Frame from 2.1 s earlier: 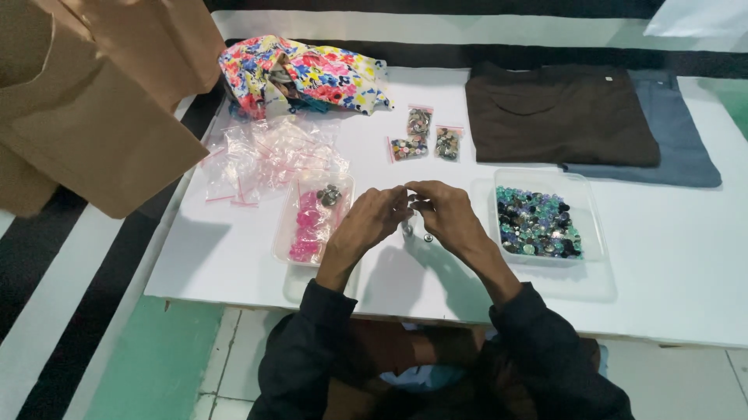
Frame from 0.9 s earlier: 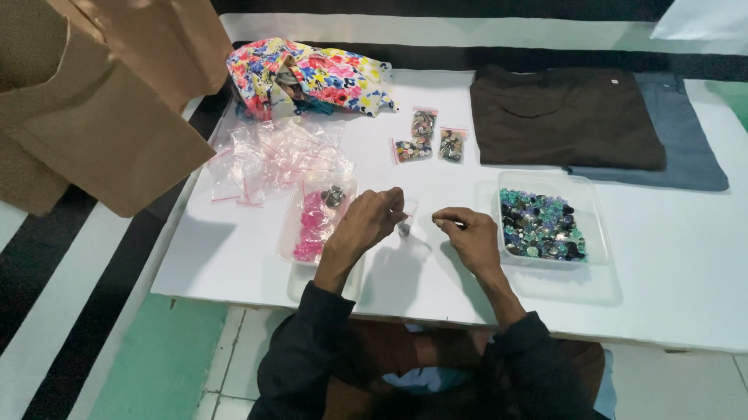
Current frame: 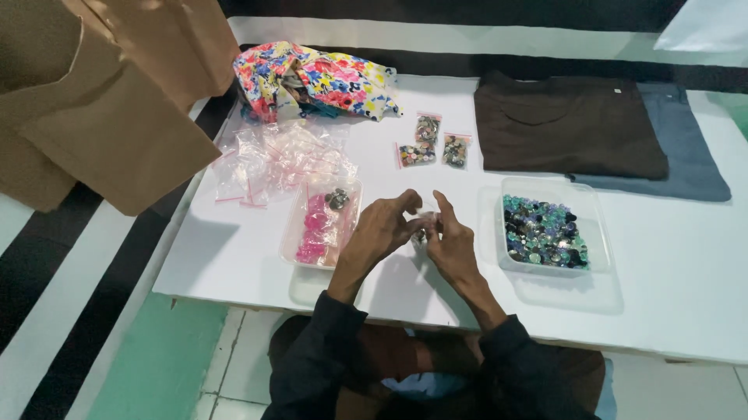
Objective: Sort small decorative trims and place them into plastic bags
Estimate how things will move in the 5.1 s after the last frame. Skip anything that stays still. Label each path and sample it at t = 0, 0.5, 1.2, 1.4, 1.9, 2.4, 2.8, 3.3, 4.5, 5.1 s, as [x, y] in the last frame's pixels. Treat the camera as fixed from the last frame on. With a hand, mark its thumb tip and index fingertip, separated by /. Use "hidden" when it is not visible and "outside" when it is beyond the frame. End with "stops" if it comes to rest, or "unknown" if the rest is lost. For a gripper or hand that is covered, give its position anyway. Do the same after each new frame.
small clear zip bag of gray buttons: [424, 229] [424, 242] [423, 245] [415, 236] [334, 203] [334, 216] [327, 220] [337, 219] stops
left hand: [424, 224]/[420, 205] [430, 228]/[420, 218] [427, 231]/[428, 229] [408, 213]/[408, 214] [314, 193]/[303, 188] [313, 217]/[320, 200] [305, 238]/[315, 208] [318, 207]/[317, 199] [516, 218]/[517, 220] [520, 223]/[518, 223]
right hand: [431, 226]/[434, 190] [437, 222]/[432, 219] [433, 225]/[427, 228] [416, 243]/[415, 224] [342, 203]/[345, 184] [329, 229]/[331, 209] [335, 231]/[338, 220] [353, 227]/[353, 200] [570, 231]/[566, 224] [554, 232]/[553, 225]

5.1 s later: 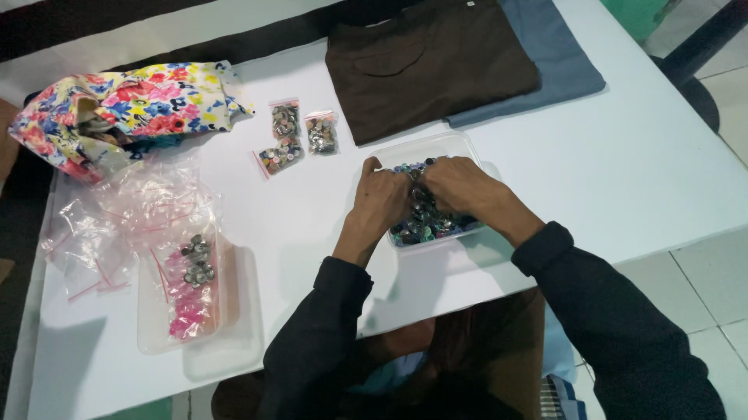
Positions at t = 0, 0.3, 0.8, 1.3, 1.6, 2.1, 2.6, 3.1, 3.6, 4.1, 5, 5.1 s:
left hand: [403, 197]/[402, 198] [402, 193]/[403, 194] [406, 185]/[417, 178] [404, 170]/[408, 158] [399, 173]/[406, 160] [407, 172]/[413, 166] [402, 163]/[405, 162] [398, 167]/[406, 157] [395, 165]/[403, 156] [404, 174]/[413, 161] [310, 225]/[310, 222] [309, 234]/[309, 232]
right hand: [440, 192]/[438, 185] [443, 178]/[439, 171] [436, 168]/[430, 166] [427, 182]/[423, 171] [428, 175]/[424, 175] [424, 179]/[417, 176] [422, 181]/[421, 183] [413, 186]/[413, 180] [411, 174]/[404, 179] [415, 165]/[407, 167] [321, 221]/[318, 216] [319, 228]/[320, 225]

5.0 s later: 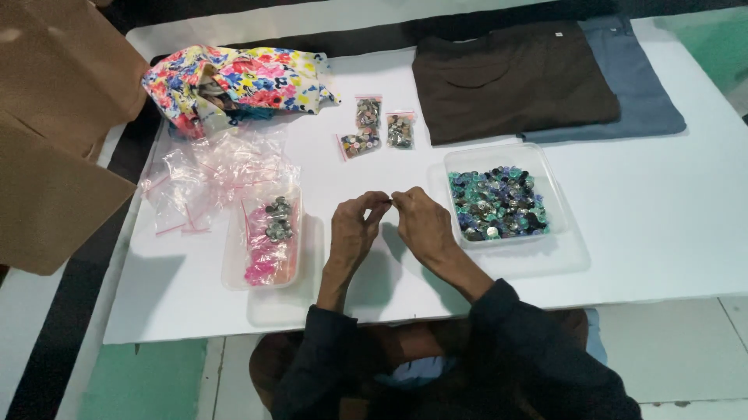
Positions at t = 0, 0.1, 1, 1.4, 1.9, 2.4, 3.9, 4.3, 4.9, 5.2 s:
left hand: [388, 204]/[389, 201] [382, 213]/[383, 211] [472, 194]/[486, 189] [463, 193]/[472, 189] [483, 183]/[488, 173] [469, 178]/[476, 175] [472, 175]/[475, 173] [489, 171]/[492, 164] [497, 179]/[491, 167] [493, 177]/[486, 163]
right hand: [398, 202]/[394, 197] [391, 210]/[391, 208] [501, 178]/[486, 181] [487, 200]/[489, 194] [496, 180]/[489, 187] [487, 188]/[483, 188] [494, 180]/[490, 176] [498, 175]/[494, 161] [503, 179]/[496, 163] [511, 164]/[500, 162]

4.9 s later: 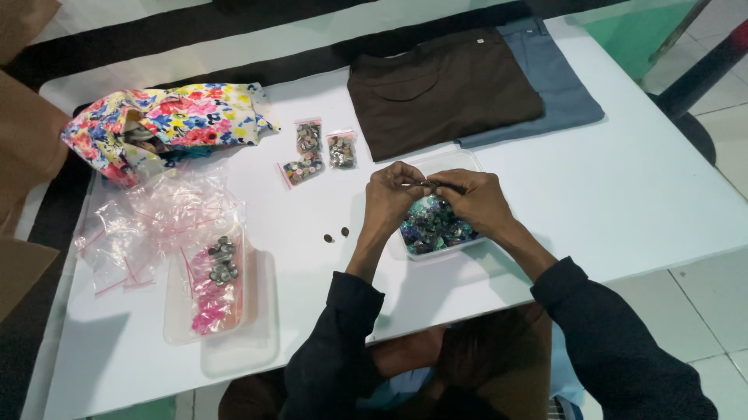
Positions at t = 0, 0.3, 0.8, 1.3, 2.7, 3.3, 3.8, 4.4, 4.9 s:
dark round button: [422, 184] [423, 184] [422, 184] [421, 182] [329, 246] stops
dark round button: [431, 184] [437, 184] [434, 186] [428, 182] [341, 247] stops
left hand: [432, 192]/[424, 180] [428, 190]/[419, 177] [429, 190]/[421, 177] [426, 187]/[420, 174] [404, 216]/[406, 199] [406, 214]/[416, 206] [404, 211]/[412, 206] [405, 202]/[417, 195] [414, 206]/[423, 190]
right hand: [437, 191]/[428, 177] [441, 176]/[432, 174] [438, 182]/[430, 179] [430, 180]/[423, 173] [462, 185]/[464, 186] [446, 165]/[437, 169] [445, 190]/[437, 186] [446, 194]/[443, 187] [458, 187]/[453, 180]

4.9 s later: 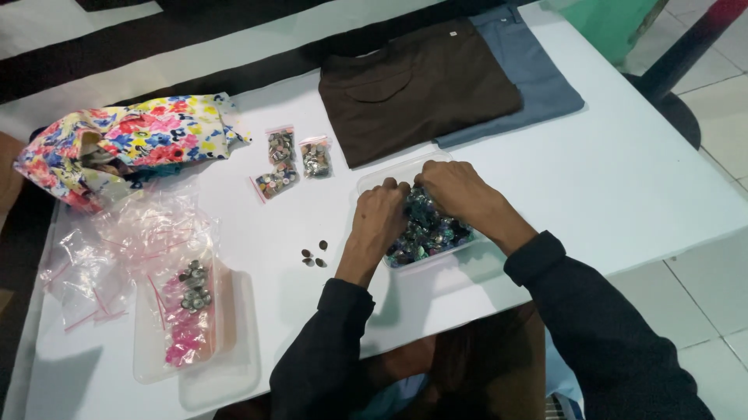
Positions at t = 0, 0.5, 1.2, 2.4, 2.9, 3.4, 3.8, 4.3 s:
left hand: [395, 213]/[402, 196] [391, 196]/[399, 192] [388, 196]/[396, 194] [403, 194]/[410, 182] [391, 189]/[394, 180] [392, 186]/[397, 177] [392, 185]/[397, 175] [386, 180]/[386, 169]
right hand: [437, 191]/[432, 185] [442, 200]/[439, 192] [424, 196]/[420, 190] [414, 185]/[404, 191] [413, 198]/[403, 196] [418, 185]/[416, 191] [418, 182]/[415, 190] [404, 220]/[399, 218]

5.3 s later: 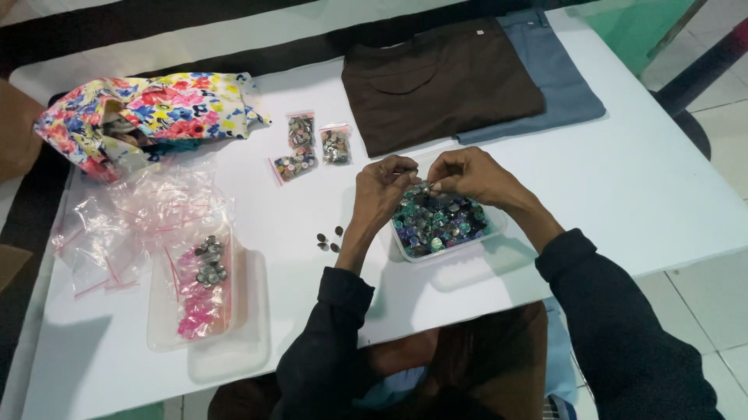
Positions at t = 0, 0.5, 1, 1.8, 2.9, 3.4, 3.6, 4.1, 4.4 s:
left hand: [413, 175]/[417, 163] [418, 178]/[420, 166] [412, 176]/[419, 174] [415, 198]/[419, 194] [406, 197]/[417, 192] stops
right hand: [433, 190]/[429, 182] [431, 185]/[427, 174] [450, 175]/[434, 174] [458, 199]/[452, 198] [443, 182]/[435, 186] [446, 177]/[437, 180] [448, 187]/[437, 189] [436, 188]/[428, 182] [431, 185]/[424, 181]

